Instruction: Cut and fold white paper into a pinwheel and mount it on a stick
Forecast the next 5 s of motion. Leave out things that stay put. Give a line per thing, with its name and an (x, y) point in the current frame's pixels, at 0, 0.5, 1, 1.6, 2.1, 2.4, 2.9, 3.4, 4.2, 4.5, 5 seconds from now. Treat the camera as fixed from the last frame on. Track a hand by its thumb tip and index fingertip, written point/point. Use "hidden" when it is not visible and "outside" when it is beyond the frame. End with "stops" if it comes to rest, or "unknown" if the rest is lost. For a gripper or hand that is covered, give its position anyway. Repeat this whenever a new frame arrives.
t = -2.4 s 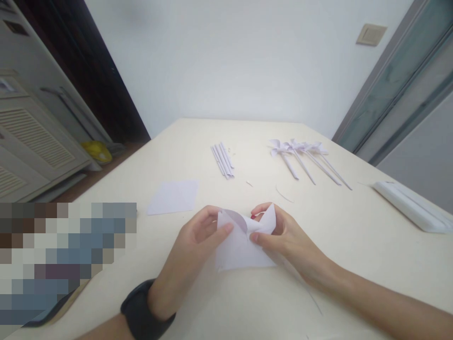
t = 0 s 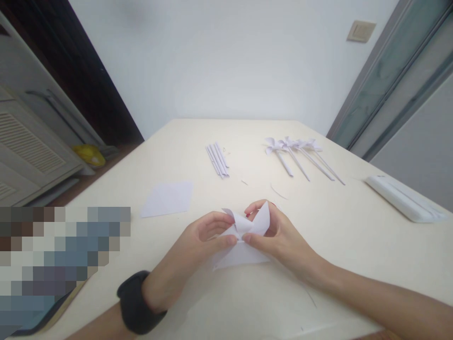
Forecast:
left hand: (240, 234)/(236, 224) (245, 236)/(247, 230) (243, 235)/(240, 231) (244, 233)/(234, 227) (242, 232)/(231, 225) (241, 234)/(234, 219) (240, 237)/(233, 221) (241, 239)/(234, 224) (242, 243)/(236, 223) (242, 242)/(235, 220) (232, 228)/(234, 217)
right hand: (246, 239)/(249, 218) (245, 242)/(249, 219) (245, 241)/(250, 220) (246, 239)/(254, 221) (246, 238)/(251, 216) (247, 234)/(251, 215) (247, 232)/(249, 215) (248, 233)/(252, 217) (247, 242)/(247, 219) (245, 243)/(247, 217) (234, 271)/(230, 250)

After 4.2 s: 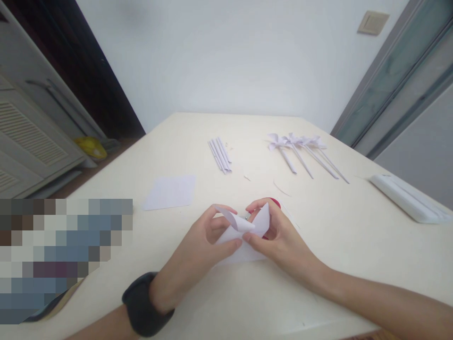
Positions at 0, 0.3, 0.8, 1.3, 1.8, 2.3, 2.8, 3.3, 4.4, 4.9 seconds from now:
left hand: (246, 237)/(240, 218) (245, 236)/(239, 215) (236, 222)/(238, 211) (238, 223)/(238, 209) (238, 231)/(233, 218) (236, 231)/(234, 217) (243, 233)/(238, 211) (242, 229)/(233, 215) (229, 213)/(226, 204) (234, 220)/(228, 210)
right hand: (250, 236)/(251, 214) (249, 238)/(250, 212) (237, 265)/(234, 244) (239, 257)/(240, 260) (244, 233)/(251, 238) (244, 233)/(252, 238) (248, 231)/(256, 236) (246, 233)/(245, 218) unknown

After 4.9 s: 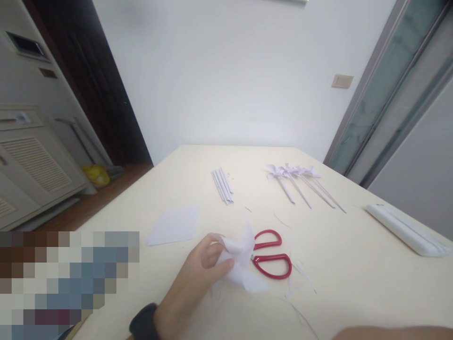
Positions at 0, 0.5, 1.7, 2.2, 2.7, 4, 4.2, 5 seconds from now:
small pin: (248, 209) (248, 209) (255, 231) (269, 217) (263, 231) (238, 265) (236, 269) hidden
left hand: (240, 258)/(234, 247) (238, 257)/(231, 246) (238, 258)/(234, 243) (237, 258)/(234, 243) (239, 259)/(235, 246) (241, 268)/(242, 254) (239, 268)/(239, 256) (244, 268)/(243, 252)

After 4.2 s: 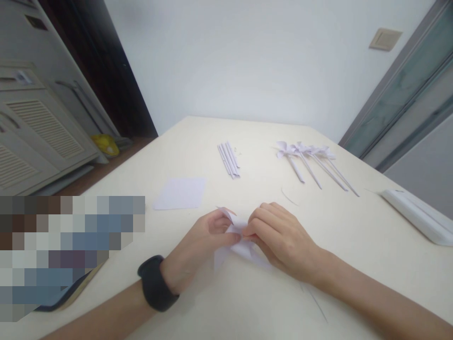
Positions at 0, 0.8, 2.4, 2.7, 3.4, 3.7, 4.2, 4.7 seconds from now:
small pin: (241, 236) hidden hidden hidden (256, 228) (252, 234) (252, 234) (251, 228)
right hand: (255, 230)/(250, 239) (256, 229)/(245, 237) (260, 228)/(252, 234) (262, 226)/(257, 233) (267, 226)/(259, 224) (261, 231)/(257, 234) (258, 234)/(260, 238) (256, 227)/(254, 227)

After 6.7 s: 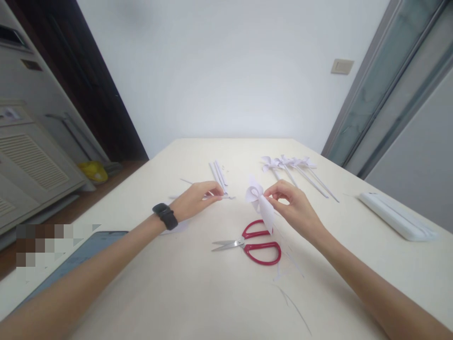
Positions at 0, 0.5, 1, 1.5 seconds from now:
rolled white paper stick: (205, 197) (226, 261) (230, 265) (233, 263)
left hand: (223, 196)/(225, 199) (251, 206)/(249, 202) (249, 212)/(249, 207) (247, 216)/(248, 213)
right hand: (269, 197)/(265, 199) (277, 188)/(277, 192) (268, 195)/(269, 200) (268, 196)/(269, 201)

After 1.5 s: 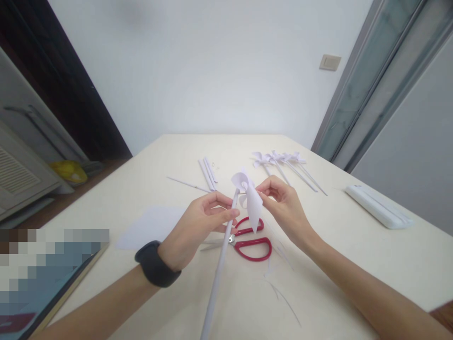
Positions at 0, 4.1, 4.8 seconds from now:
rolled white paper stick: (220, 264) (318, 182) (318, 182)
square white paper sheet: (149, 226) (159, 295) (210, 230)
left hand: (236, 214)/(236, 211) (155, 301)/(181, 253) (183, 214)/(202, 206)
right hand: (257, 193)/(258, 197) (244, 206)/(238, 198) (237, 226)/(242, 233)

